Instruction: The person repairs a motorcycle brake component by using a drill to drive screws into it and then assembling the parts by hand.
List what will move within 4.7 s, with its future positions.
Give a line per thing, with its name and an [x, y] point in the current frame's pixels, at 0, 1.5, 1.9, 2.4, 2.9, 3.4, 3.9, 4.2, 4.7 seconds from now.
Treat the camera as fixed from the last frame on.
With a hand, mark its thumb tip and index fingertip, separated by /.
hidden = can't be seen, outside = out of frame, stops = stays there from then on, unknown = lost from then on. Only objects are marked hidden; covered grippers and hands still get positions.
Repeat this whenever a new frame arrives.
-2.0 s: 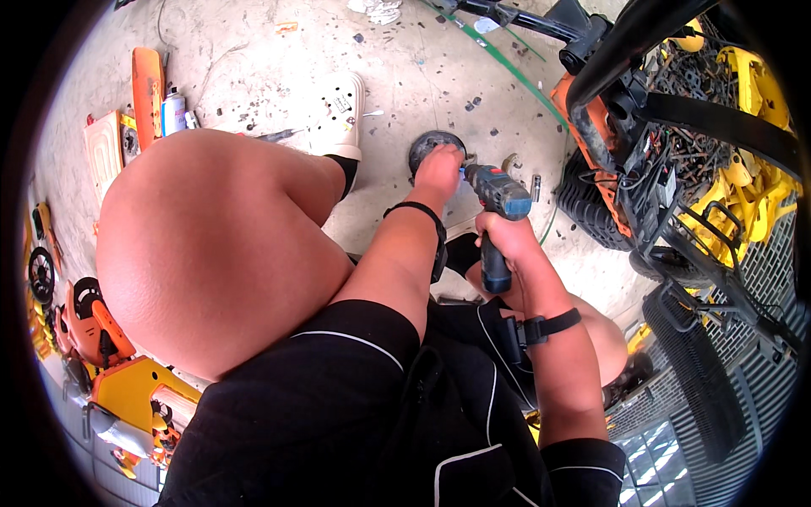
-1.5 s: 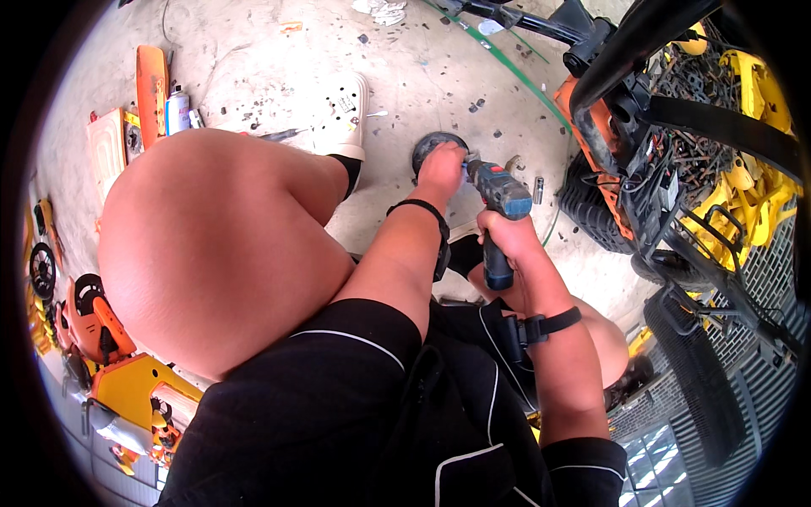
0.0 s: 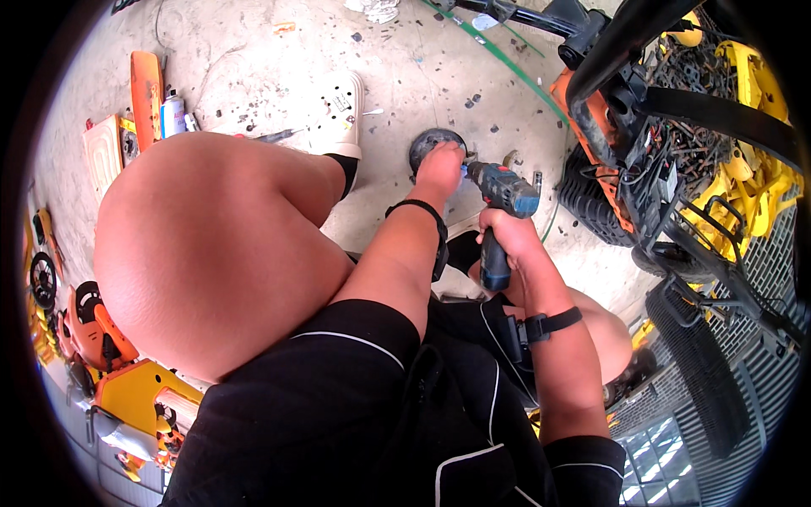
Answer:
left hand: [453, 169]/[458, 161] [448, 163]/[455, 130] [446, 159]/[453, 126] [450, 174]/[449, 145] [447, 176]/[445, 159] [444, 172]/[445, 163] [440, 167]/[441, 163] [438, 164]/[437, 161] [437, 160]/[437, 157]

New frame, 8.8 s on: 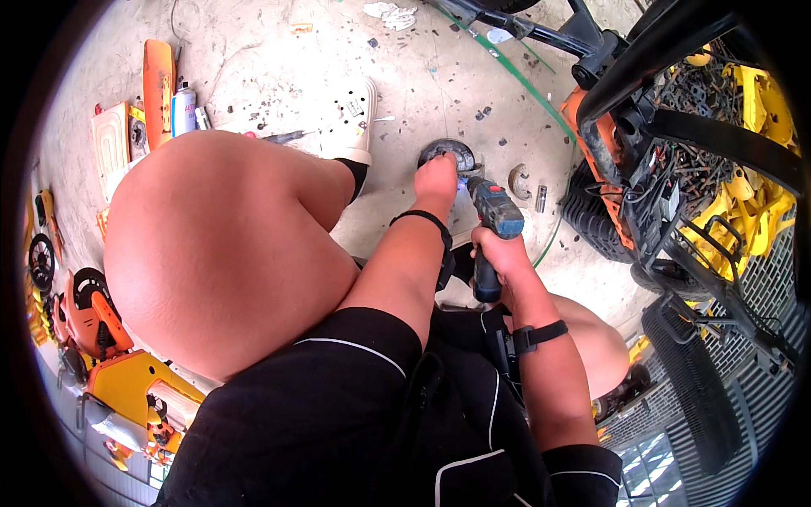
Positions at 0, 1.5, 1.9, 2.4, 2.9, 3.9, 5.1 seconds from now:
left hand: [445, 171]/[446, 168] [444, 169]/[446, 167] [445, 169]/[446, 167] [444, 169]/[446, 167] [444, 167]/[446, 168] [445, 167]/[446, 164] [459, 183]/[447, 168]

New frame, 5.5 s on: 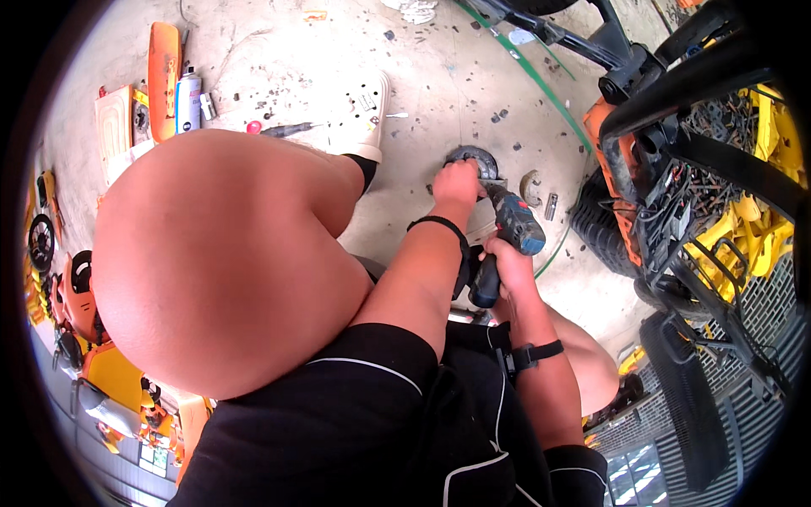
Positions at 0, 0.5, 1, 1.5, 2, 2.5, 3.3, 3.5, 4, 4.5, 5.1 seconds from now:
blue cordless drill: [513, 227] [583, 269] [649, 403] [647, 427] [657, 383] [658, 381] [636, 388] [626, 396] [647, 408] [648, 390] [649, 382]
round dark brake backing plate: [471, 165] [474, 184] stops
curved grey metal brake shoe: [488, 183] [550, 151] [694, 263] [712, 327] [708, 314] [710, 271] [709, 229] [712, 88] [711, 173] [711, 191] [646, 204]
left hand: [482, 193]/[471, 175] [487, 162]/[472, 145] [612, 156]/[600, 132] [759, 408]/[741, 372] [749, 437]/[731, 406] [773, 366]/[748, 335] [735, 280]/[709, 258] [779, 149]/[748, 131] [782, 231]/[748, 206] [786, 245]/[749, 237] [695, 270]/[677, 231]
right hand: [488, 243]/[490, 237] [553, 289]/[555, 261] [613, 418]/[635, 383] [603, 441]/[628, 413] [618, 413]/[624, 388] [621, 409]/[628, 376] [599, 401]/[629, 370] [592, 404]/[615, 385] [615, 419]/[652, 384] [613, 406]/[643, 364] [620, 391]/[643, 352]

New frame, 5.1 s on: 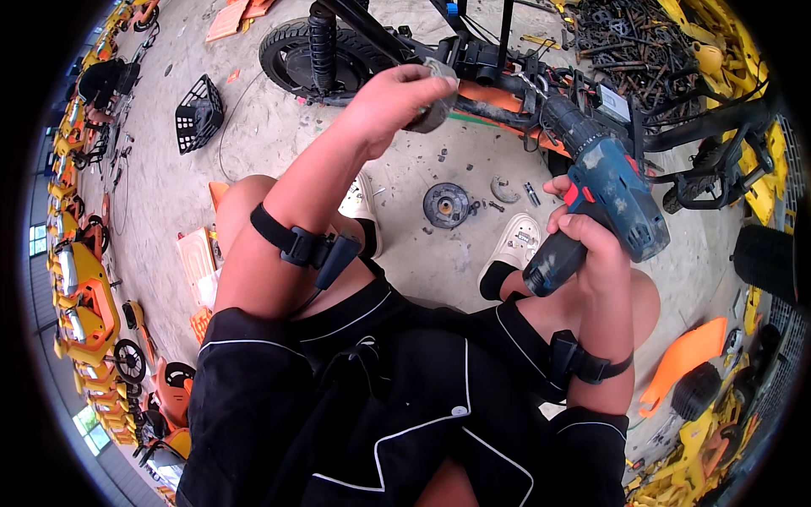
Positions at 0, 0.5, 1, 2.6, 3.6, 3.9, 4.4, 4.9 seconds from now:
blue cordless drill: [604, 193] [599, 191] [595, 193] [651, 178] [655, 195] [655, 199] [651, 197] [641, 194]
round dark brake backing plate: [446, 205] [446, 205] [446, 205] [444, 210] [426, 226] [427, 242] [426, 256] [436, 232]
curved grey metal brake shoe: [437, 101] [474, 120] [442, 146] [440, 158] stops
left hand: [453, 84]/[448, 88] [475, 138]/[464, 98] [430, 165]/[427, 140] [434, 198]/[415, 201] [410, 222]/[409, 236] [416, 226]/[407, 241] [427, 228]/[410, 242] [417, 223]/[417, 239]
right hand: [567, 219]/[564, 175] [568, 217]/[563, 177] [566, 215]/[562, 175] [634, 185]/[615, 164] [651, 194]/[631, 175] [649, 190]/[630, 172] [644, 190]/[622, 173] [637, 191]/[615, 176]

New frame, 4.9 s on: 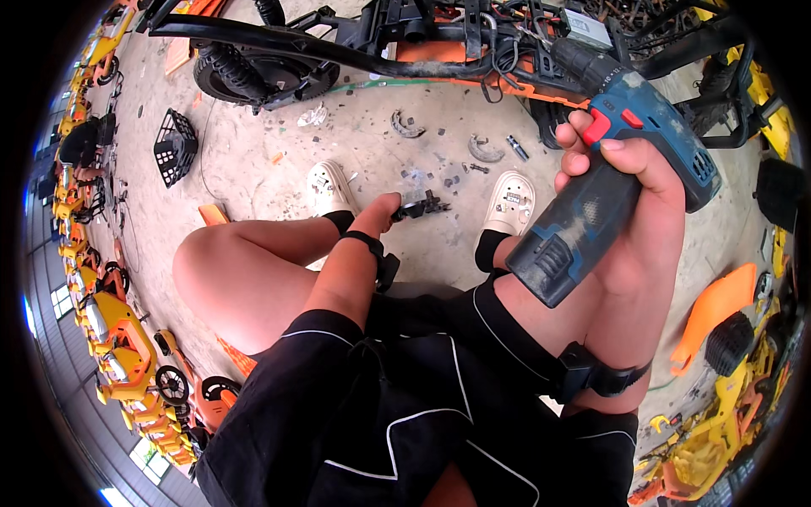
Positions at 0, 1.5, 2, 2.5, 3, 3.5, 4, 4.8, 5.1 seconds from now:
blue cordless drill: [623, 142] [602, 133] [591, 122] [604, 108] [634, 172] [584, 126] [491, 163] [505, 155] [497, 152]
round dark brake backing plate: [417, 208] [437, 186] [435, 175] stops
left hand: [401, 200]/[403, 216] [426, 182]/[413, 175] [398, 178]/[388, 181] [422, 142]/[417, 142] [409, 102]/[406, 86] [394, 112]/[389, 92] [335, 116]/[336, 90] [296, 123]/[300, 91] [296, 125]/[298, 97]
right hand: [615, 139]/[580, 119] [582, 137]/[551, 123] [567, 126]/[542, 115] [555, 128]/[544, 101] [564, 268]/[531, 197] [511, 216]/[491, 151] [478, 201]/[474, 180] [493, 170]/[494, 171] [488, 168]/[490, 168]

